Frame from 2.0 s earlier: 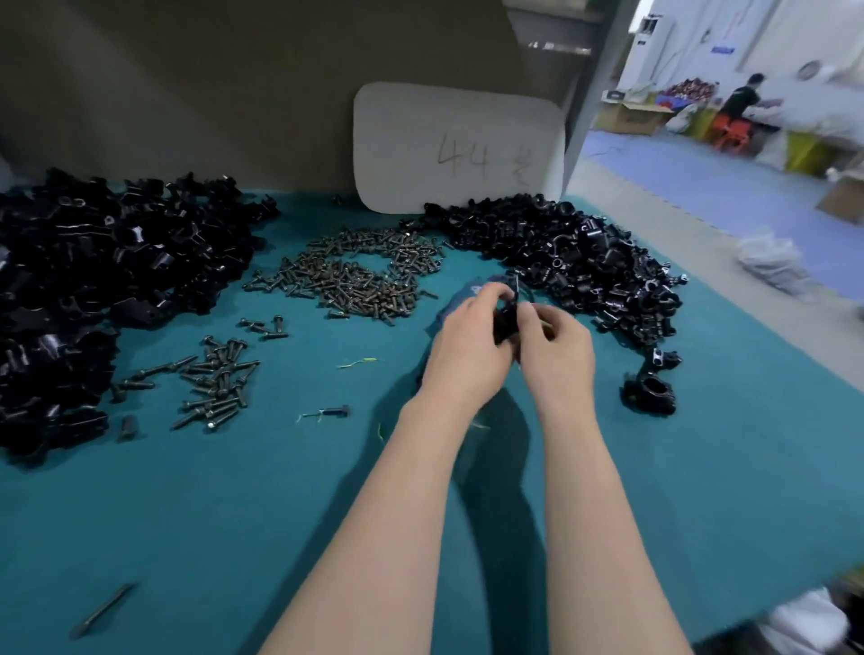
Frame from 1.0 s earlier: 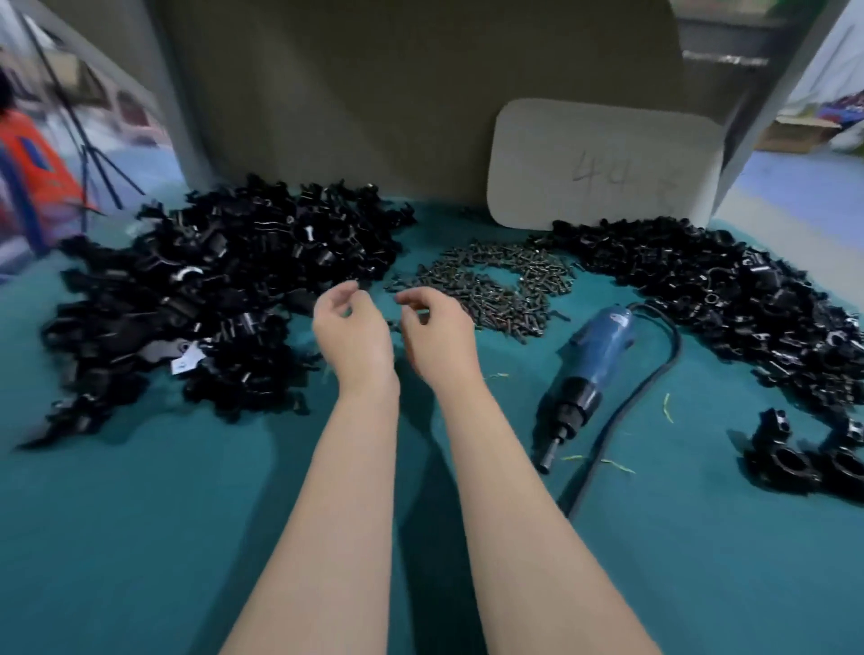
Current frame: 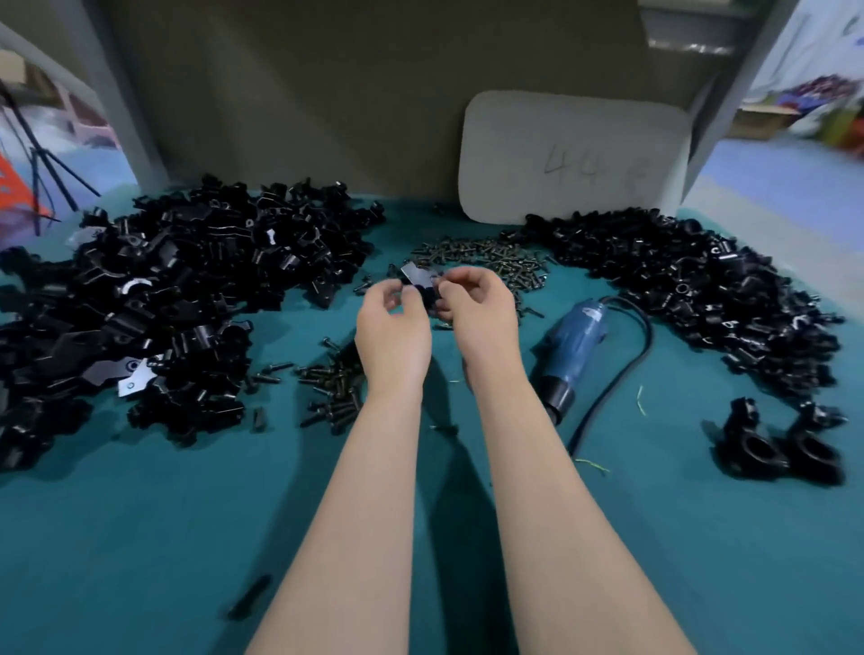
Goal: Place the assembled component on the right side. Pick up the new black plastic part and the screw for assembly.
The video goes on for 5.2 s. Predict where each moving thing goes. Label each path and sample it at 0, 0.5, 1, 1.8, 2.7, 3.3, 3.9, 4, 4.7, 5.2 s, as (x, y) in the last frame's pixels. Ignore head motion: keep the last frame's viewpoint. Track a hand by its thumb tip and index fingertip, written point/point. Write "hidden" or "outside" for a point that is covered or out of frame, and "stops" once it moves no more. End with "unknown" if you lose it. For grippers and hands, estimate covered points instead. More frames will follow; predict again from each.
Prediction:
black plastic clamp bracket: (417, 284) (624, 302) (652, 322) (457, 334) (467, 318) (448, 323) (430, 328) (444, 321) (448, 324) (452, 318)
small black half-ring clamp cap: hidden hidden hidden (528, 333) (490, 326) (492, 318) (477, 312) (472, 312) (462, 319) (472, 312)
left hand: (405, 282)/(406, 281) (613, 295)/(620, 293) (651, 298)/(653, 308) (438, 299)/(453, 303) (455, 303)/(475, 283) (459, 321)/(463, 304) (449, 328)/(443, 307) (464, 330)/(447, 294) (465, 339)/(455, 303) (482, 328)/(464, 300)
right hand: (444, 288)/(444, 278) (688, 343)/(692, 322) (682, 349)/(691, 335) (542, 323)/(527, 316) (450, 337)/(454, 296) (490, 303)/(494, 287) (459, 315)/(464, 291) (454, 315)/(465, 292) (443, 326)/(458, 307) (483, 289)/(474, 304)

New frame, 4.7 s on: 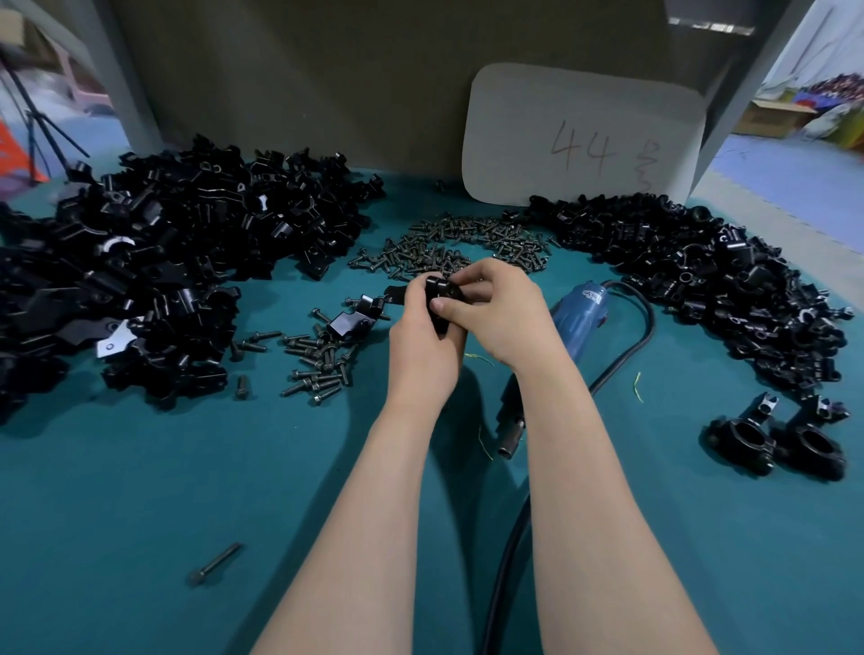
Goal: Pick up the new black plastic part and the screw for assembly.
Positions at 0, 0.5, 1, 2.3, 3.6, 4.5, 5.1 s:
black plastic clamp bracket: (437, 297) (441, 290) (426, 288) (432, 301) (406, 298) (424, 314) (422, 315)
small black half-ring clamp cap: (452, 292) (463, 285) (440, 283) (445, 294) (416, 287) (432, 307) (428, 308)
dark metal screw: hidden hidden hidden hidden (472, 297) (441, 295) (432, 298)
left hand: (454, 313)/(446, 275) (472, 301)/(455, 272) (444, 288)/(443, 274) (447, 309)/(433, 282) (428, 290)/(430, 291) (445, 298)/(436, 315) (441, 299)/(428, 323)
right hand: (431, 298)/(449, 279) (475, 261)/(465, 276) (442, 259)/(446, 313) (433, 299)/(437, 296) (476, 318)/(483, 293) (445, 285)/(447, 288) (437, 290)/(435, 288)

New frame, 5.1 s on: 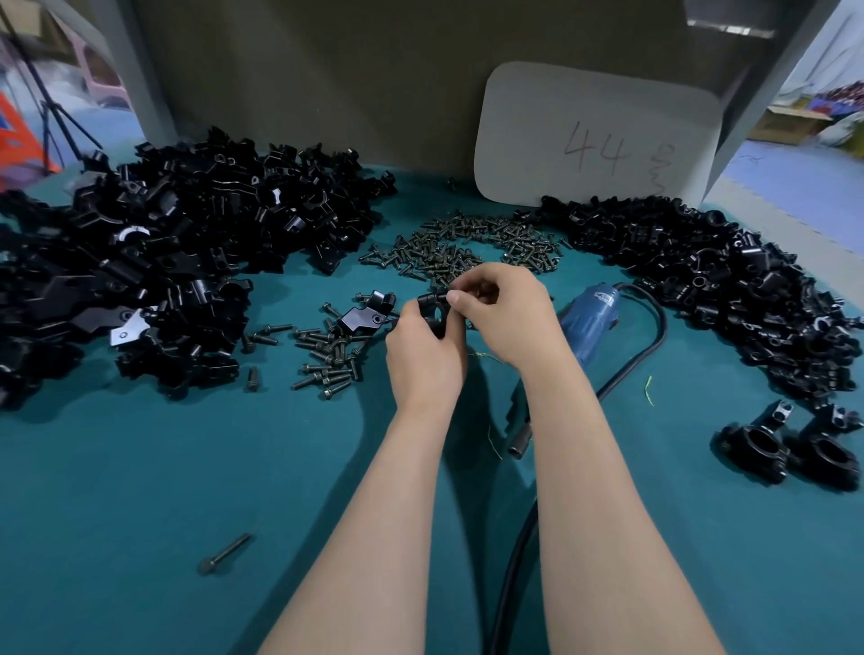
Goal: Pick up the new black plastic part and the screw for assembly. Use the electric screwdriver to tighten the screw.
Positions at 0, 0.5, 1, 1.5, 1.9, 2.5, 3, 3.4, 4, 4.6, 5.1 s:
blue electric screwdriver: (575, 346) (575, 346) (575, 346) (575, 346) (575, 346) (575, 346) (575, 346) (575, 346) (575, 346) (575, 347) (596, 326)
black plastic clamp bracket: (433, 312) (436, 309) (429, 311) (429, 296) (430, 297) (413, 298) (410, 301) (411, 297) (420, 301) (429, 304) (413, 310)
small black half-ring clamp cap: (440, 305) (442, 303) (434, 305) (439, 306) (445, 304) (423, 292) (421, 294) (421, 286) (430, 292) (438, 297) (428, 309)
dark metal screw: hidden hidden hidden (479, 312) (462, 297) (447, 295) (446, 301) (450, 300) (456, 306) hidden hidden
left hand: (453, 297)/(439, 321) (457, 296)/(437, 314) (449, 293)/(434, 309) (437, 283)/(436, 287) (445, 288)/(444, 285) (439, 286)/(442, 292) (431, 287)/(434, 294) (433, 281)/(430, 285) (439, 292)/(437, 291) (454, 290)/(445, 288) (434, 304)/(409, 289)
right hand: (450, 288)/(448, 286) (442, 271)/(456, 290) (436, 282)/(447, 295) (479, 331)/(484, 310) (472, 296)/(464, 292) (449, 295)/(446, 297) (444, 299)/(440, 307) (441, 293)/(447, 335) (459, 311)/(459, 334) (560, 323)/(591, 330) (643, 286)/(620, 291)

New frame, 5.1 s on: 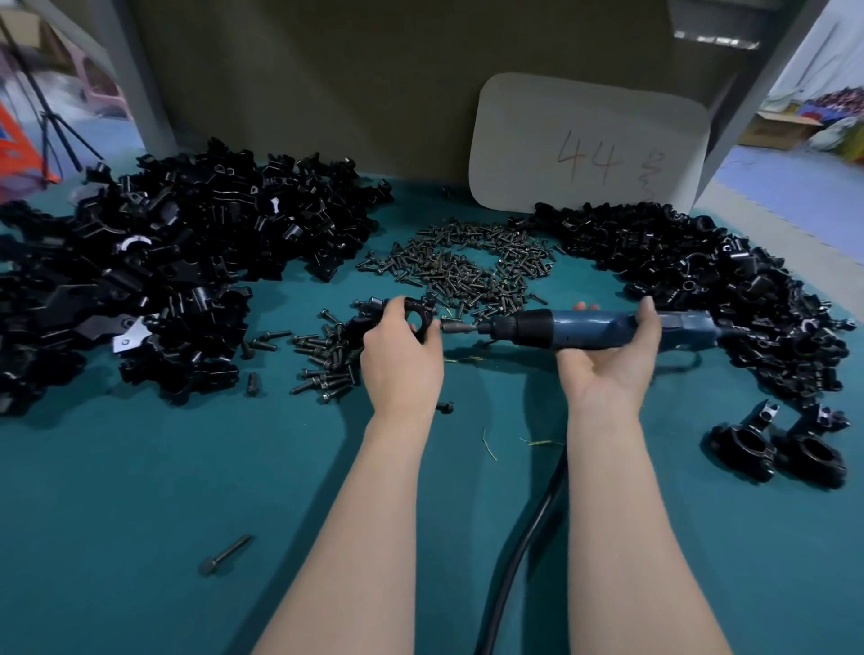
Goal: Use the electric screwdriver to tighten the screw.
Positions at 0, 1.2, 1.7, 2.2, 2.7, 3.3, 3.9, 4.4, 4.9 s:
blue electric screwdriver: (587, 330) (581, 328) (575, 327) (571, 326) (565, 326) (585, 311) (608, 308) (590, 309) (580, 308)
black plastic clamp bracket: (409, 316) (410, 316) (408, 315) (408, 314) (407, 313) (408, 332) (418, 332) (394, 297) (390, 297)
small black half-ring clamp cap: (424, 315) (422, 314) (418, 314) (418, 313) (417, 312) (419, 333) (429, 332) (404, 291) (408, 294)
left hand: (430, 310)/(406, 296) (425, 318)/(407, 314) (422, 319)/(404, 312) (421, 317)/(402, 307) (417, 315)/(395, 303) (427, 331)/(403, 337) (441, 333)/(422, 343) (405, 282)/(411, 292) (413, 287)/(388, 279)
right hand: (631, 290)/(610, 295) (654, 304)/(619, 301) (635, 300)/(605, 301) (629, 300)/(602, 302) (626, 300)/(597, 302) (650, 282)/(614, 276) (684, 285)/(641, 270) (655, 281)/(622, 278) (641, 281)/(605, 276)

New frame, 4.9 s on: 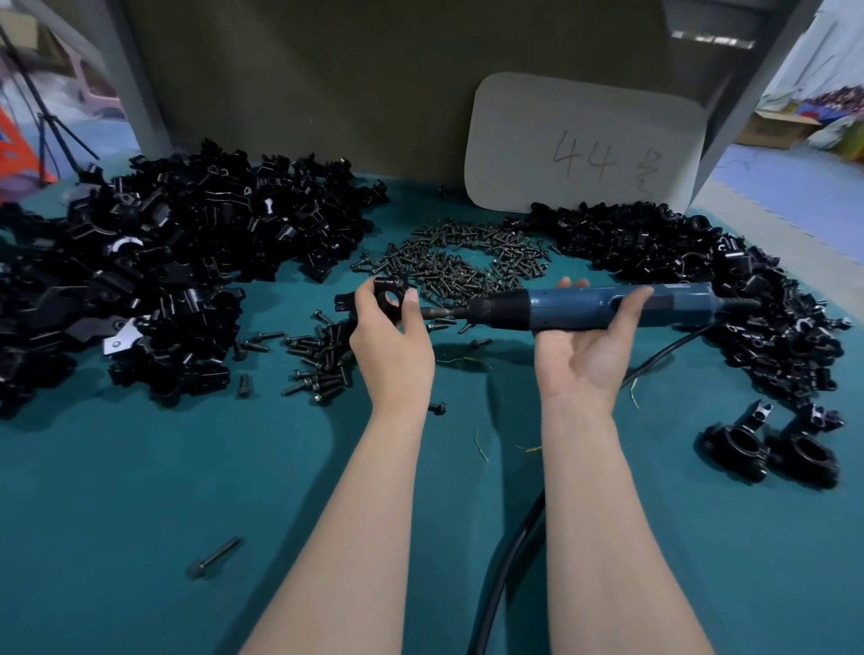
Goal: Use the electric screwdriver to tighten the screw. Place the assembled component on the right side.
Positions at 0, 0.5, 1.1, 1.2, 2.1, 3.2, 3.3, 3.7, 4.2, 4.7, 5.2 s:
blue electric screwdriver: (572, 308) (548, 318) (556, 322) (554, 322) (551, 322) (549, 339) (533, 344) stops
black plastic clamp bracket: (383, 297) (365, 296) (387, 294) (387, 294) (386, 295) (453, 287) (474, 297) (633, 338) (683, 406) (712, 410) (712, 410)
black plastic clamp bracket: (352, 325) (352, 325) (352, 325) (352, 325) (352, 325) (352, 325) (352, 325) (352, 325) (352, 325) (372, 290) (394, 248)
small black half-ring clamp cap: (401, 294) (384, 294) (403, 294) (403, 294) (403, 295) (461, 299) (481, 307) (642, 348) (673, 386) (704, 423) (704, 423)
left hand: (406, 288)/(381, 280) (392, 289)/(355, 274) (413, 291)/(380, 270) (412, 290)/(380, 271) (410, 290)/(380, 275) (467, 307)/(468, 268) (488, 311)/(483, 268) (644, 345)/(642, 295) (698, 396)/(693, 368) (371, 267)/(371, 254) (345, 238)/(353, 242)
right hand: (634, 280)/(598, 276) (609, 291)/(576, 287) (615, 298)/(586, 296) (613, 298)/(585, 296) (609, 298)/(578, 295) (528, 321)/(572, 287) (523, 327)/(562, 302) (689, 324)/(659, 329) (741, 365)/(732, 349) (437, 294)/(435, 276) (412, 241)/(410, 240)

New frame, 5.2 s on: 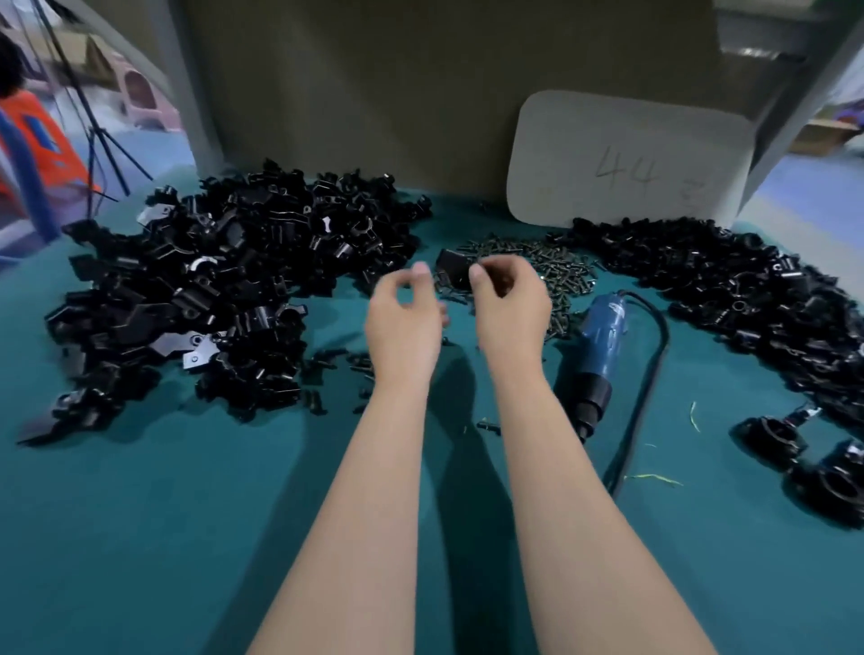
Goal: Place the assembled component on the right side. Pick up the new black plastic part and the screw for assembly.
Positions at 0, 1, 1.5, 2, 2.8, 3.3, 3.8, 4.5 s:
black plastic clamp bracket: (456, 269) (663, 290) (611, 287) (485, 318) (443, 325) (474, 309) (480, 314) (472, 321)
small black half-ring clamp cap: hidden (703, 331) (669, 289) (517, 314) (484, 333) (500, 320) (495, 306) (488, 312)
left hand: (416, 262)/(421, 264) (678, 302)/(685, 291) (611, 294)/(627, 282) (505, 325)/(496, 298) (451, 314)/(454, 307) (482, 311)/(480, 295) (499, 318)/(479, 292) (487, 314)/(487, 312)
right hand: (478, 264)/(476, 263) (699, 339)/(723, 330) (663, 302)/(678, 280) (517, 335)/(517, 282) (489, 333)/(492, 325) (493, 326)/(490, 304) (498, 325)/(496, 296) (492, 333)/(487, 305)

